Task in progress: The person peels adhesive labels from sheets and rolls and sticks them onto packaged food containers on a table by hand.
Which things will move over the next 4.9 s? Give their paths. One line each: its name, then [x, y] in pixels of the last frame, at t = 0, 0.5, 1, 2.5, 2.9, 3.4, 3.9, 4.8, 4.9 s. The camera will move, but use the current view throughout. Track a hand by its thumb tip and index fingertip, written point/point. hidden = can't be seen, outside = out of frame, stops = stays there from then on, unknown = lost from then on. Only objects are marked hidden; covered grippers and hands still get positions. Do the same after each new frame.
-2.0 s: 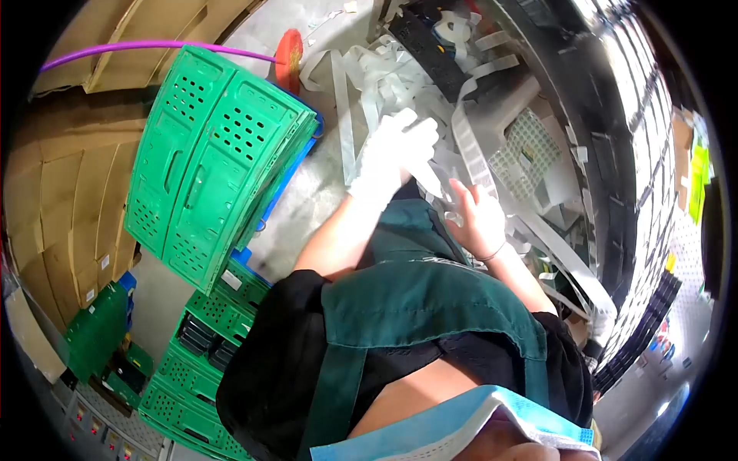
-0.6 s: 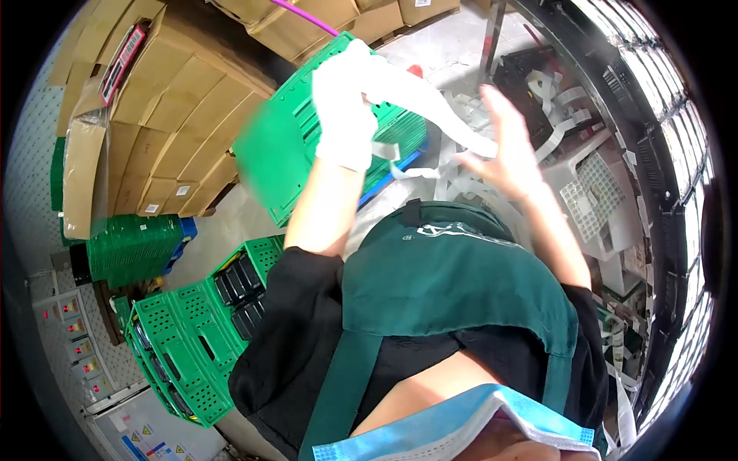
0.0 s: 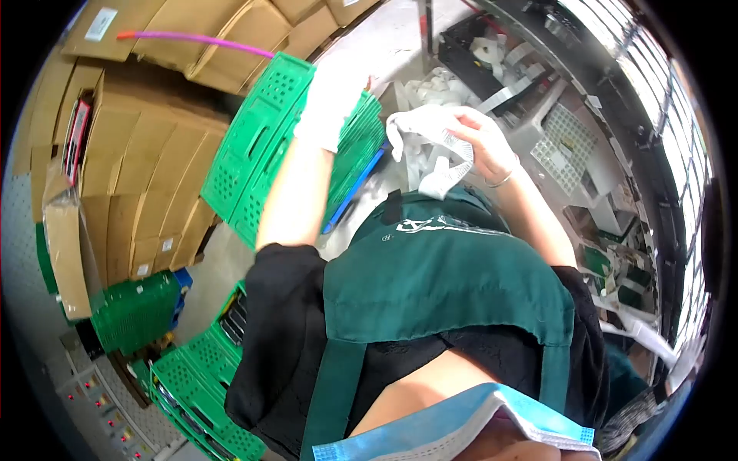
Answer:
long white label strip: [429, 124] [527, 159] [642, 220] [607, 104] [606, 97] [658, 132] [679, 162] [684, 160] [684, 158]
small white label: hidden hidden [639, 217] hidden hidden hidden hidden [694, 210] [694, 210]
left hand: [375, 75]/[371, 65] [536, 156]/[542, 154] [643, 233]/[651, 208] [609, 61]/[589, 49] [608, 55]/[587, 47] [662, 128]/[663, 127] [683, 168]/[680, 160] [686, 154]/[684, 154] [685, 149]/[683, 149]
right hand: [451, 126]/[442, 116] [562, 170]/[573, 161] [643, 227]/[643, 217] [689, 213]/[690, 210] [690, 202]/[690, 198] [677, 152]/[678, 141] unknown

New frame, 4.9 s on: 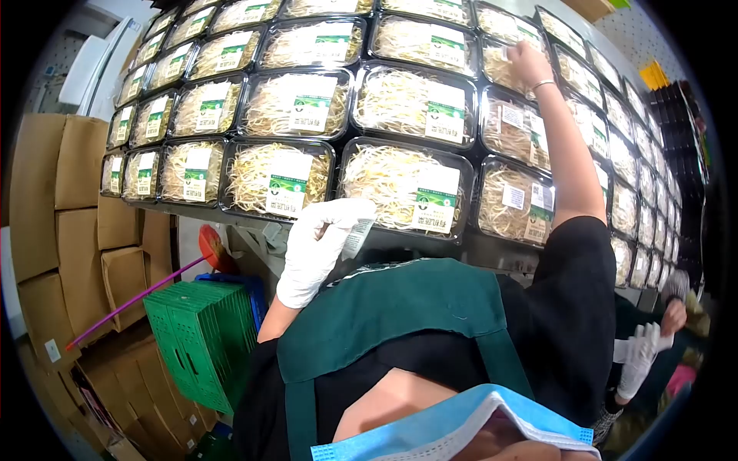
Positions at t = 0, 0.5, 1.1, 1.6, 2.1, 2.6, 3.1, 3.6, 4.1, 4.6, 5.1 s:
long white label strip: [357, 235] [351, 205] [315, 243] [338, 263] [259, 305] [238, 292] [207, 299] [211, 304] [208, 296] [213, 268] [213, 265]
small white label: hidden hidden hidden [338, 226] [420, 170] [400, 167] stops
small white label: [272, 232] [272, 232] [272, 232] [272, 232] [272, 232] [272, 232] [272, 232] [268, 234] [316, 180] [414, 36] [421, 35]
left hand: [350, 218]/[359, 207] [340, 189]/[343, 179] [299, 229]/[302, 212] [332, 245]/[329, 238] [252, 292]/[265, 273] [238, 283]/[246, 267] [173, 293]/[180, 274] [191, 281]/[204, 267] [191, 283]/[201, 272] [195, 252]/[204, 245] [207, 228]/[217, 206]
right hand: [507, 46]/[518, 51] [366, 202]/[349, 164] [500, 13]/[517, 13] [349, 238]/[344, 211] [405, 164]/[422, 163] [377, 87]/[389, 85] [383, 205]/[380, 162] [264, 246]/[260, 243] [269, 190]/[258, 187] [394, 34]/[410, 34] [318, 62]/[330, 34]

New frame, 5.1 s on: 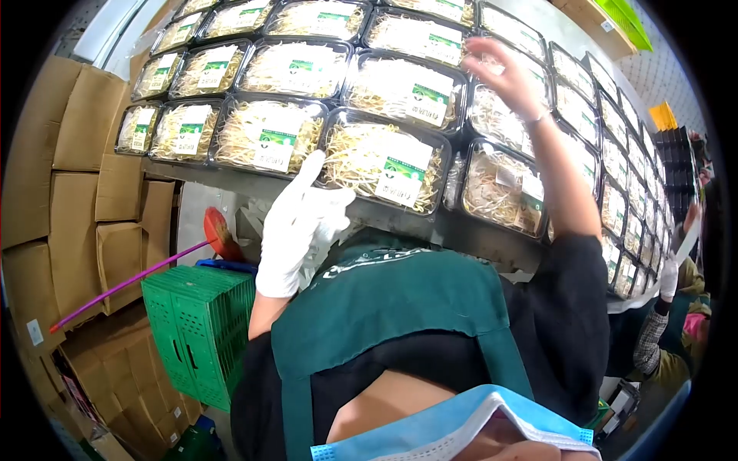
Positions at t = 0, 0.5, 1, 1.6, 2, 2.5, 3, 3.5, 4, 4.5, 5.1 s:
long white label strip: [318, 248] [350, 200] [314, 210] [247, 253] [226, 261] [257, 212] [261, 186] [256, 182] [259, 163] [260, 145] [256, 151]
small white label: hidden hidden hidden hidden hidden hidden [299, 156] [405, 26] stops
small white label: hidden hidden hidden hidden hidden hidden hidden hidden [353, 28] outside outside
left hand: [322, 202]/[329, 178] [354, 175]/[365, 170] [315, 186]/[321, 168] [252, 236]/[255, 222] [222, 245]/[238, 234] [248, 201]/[256, 185] [260, 164]/[265, 153] [249, 164]/[256, 147] [264, 152]/[269, 143] [240, 138]/[245, 127] [247, 141]/[253, 133]
right hand: [467, 64]/[471, 41] [435, 38]/[434, 32] [522, 27]/[528, 27] [338, 148]/[360, 145] [362, 159]/[378, 145] [372, 64]/[385, 64] [264, 170]/[270, 150] [424, 22]/[439, 16] [331, 19]/[333, 14] outside outside

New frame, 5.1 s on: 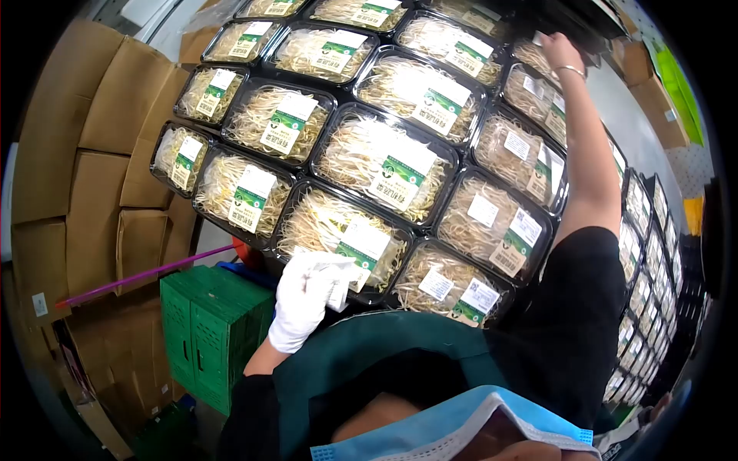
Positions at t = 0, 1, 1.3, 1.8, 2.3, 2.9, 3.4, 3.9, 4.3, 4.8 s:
long white label strip: [339, 288] [235, 319] [206, 322] [230, 297] [240, 288] [236, 270] [228, 252] [231, 236] [227, 233] [221, 249]
small white label: hidden hidden hidden hidden [247, 260] [417, 79] [409, 77] stops
small white label: hidden hidden hidden hidden hidden hidden [414, 22] [433, 29] [445, 34] [456, 39]
left hand: [330, 273]/[336, 260] [233, 301]/[239, 295] [201, 302]/[212, 291] [233, 291]/[233, 275] [235, 265]/[242, 252] [228, 251]/[241, 239] [230, 242]/[239, 237] [222, 223]/[235, 219] [233, 228]/[236, 221] [216, 240]/[226, 228]
right hand: [541, 33]/[550, 34] [304, 228]/[319, 225] [313, 230]/[336, 217] [341, 136]/[358, 136] [238, 285]/[244, 261] [425, 75]/[442, 74] [401, 19]/[424, 22] [305, 106]/[313, 99] outside [476, 4]/[484, 5]

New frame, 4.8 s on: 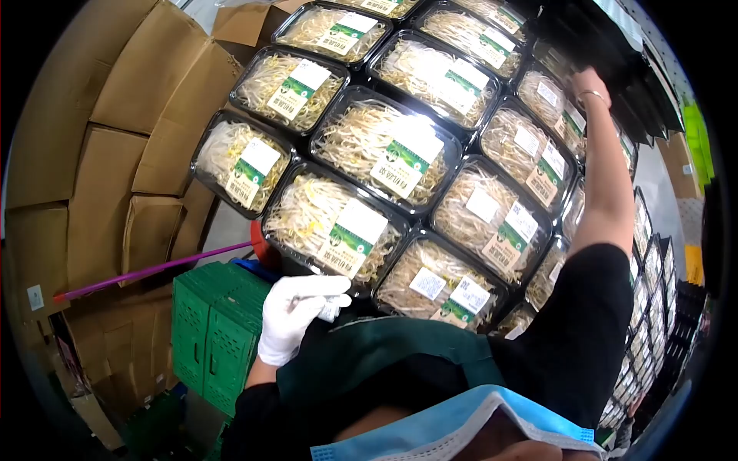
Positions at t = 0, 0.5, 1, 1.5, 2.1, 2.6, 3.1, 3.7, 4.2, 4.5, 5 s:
long white label strip: [331, 308] [257, 323] [222, 313] [238, 291] [258, 288] [247, 274] [249, 249] [262, 238] [252, 239] [200, 266] [178, 290]
small white label: hidden [277, 286] [317, 210] stops
small white label: hidden hidden hidden [385, 122] hidden hidden hidden [391, 139] stops
small white label: hidden hidden hidden hidden hidden hidden hidden hidden hidden [198, 240] [217, 148]
left hand: [324, 297]/[335, 281] [265, 318]/[260, 312] [215, 296]/[227, 288] [233, 280]/[246, 268] [264, 265]/[265, 260] [240, 258]/[253, 251] [251, 235]/[250, 206] [256, 229]/[263, 210] [247, 227]/[251, 227] [207, 248]/[203, 250] [169, 274]/[175, 264]
right hand: [577, 68]/[580, 69] [268, 303]/[272, 285] [322, 213]/[333, 186] [355, 119]/[377, 123] [264, 276]/[260, 262] [432, 61]/[454, 63] [329, 93]/[348, 77] [449, 10]/[465, 14] [313, 122]/[324, 100] [192, 247]/[191, 230] [212, 144]/[226, 133]

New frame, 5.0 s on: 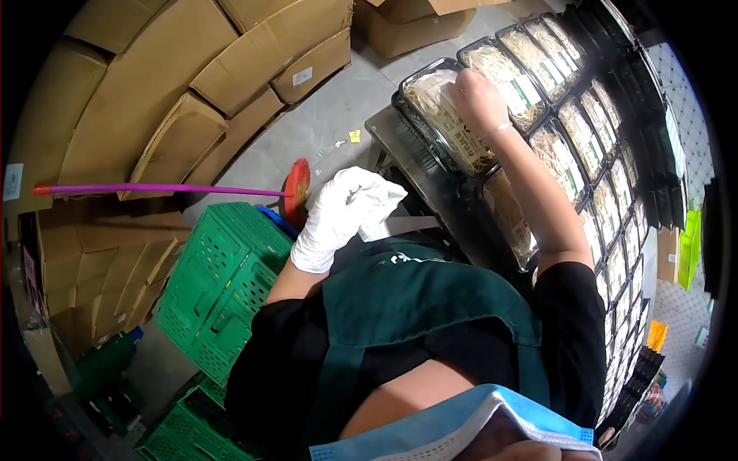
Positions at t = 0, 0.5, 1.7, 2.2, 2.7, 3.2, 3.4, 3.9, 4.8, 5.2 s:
long white label strip: [378, 219] [441, 200] [426, 111] [449, 113] [441, 98] [471, 98] [489, 120] [474, 124] [436, 84] [443, 67]
small white label: hidden [438, 172] hidden hidden [502, 64] stops
small white label: hidden hidden hidden [453, 104] [548, 36] [550, 39] stops
small white label: hidden hidden hidden hidden hidden [471, 78] [511, 77] [604, 92] hidden hidden
left hand: [373, 193]/[385, 184] [434, 174]/[438, 168] [426, 98]/[434, 90] [440, 103]/[439, 97] [439, 89]/[441, 78] [464, 84]/[463, 80] [493, 113]/[492, 97] [468, 116]/[476, 116] [432, 69]/[437, 67] [435, 65]/[444, 57]
right hand: [449, 85]/[462, 85] [466, 190]/[469, 168] [529, 38]/[535, 45] [481, 95]/[470, 72] [548, 28]/[556, 38] [492, 85]/[476, 73] [523, 86]/[523, 79] [608, 92]/[617, 99] [559, 11]/[567, 16] [568, 32]/[579, 38]

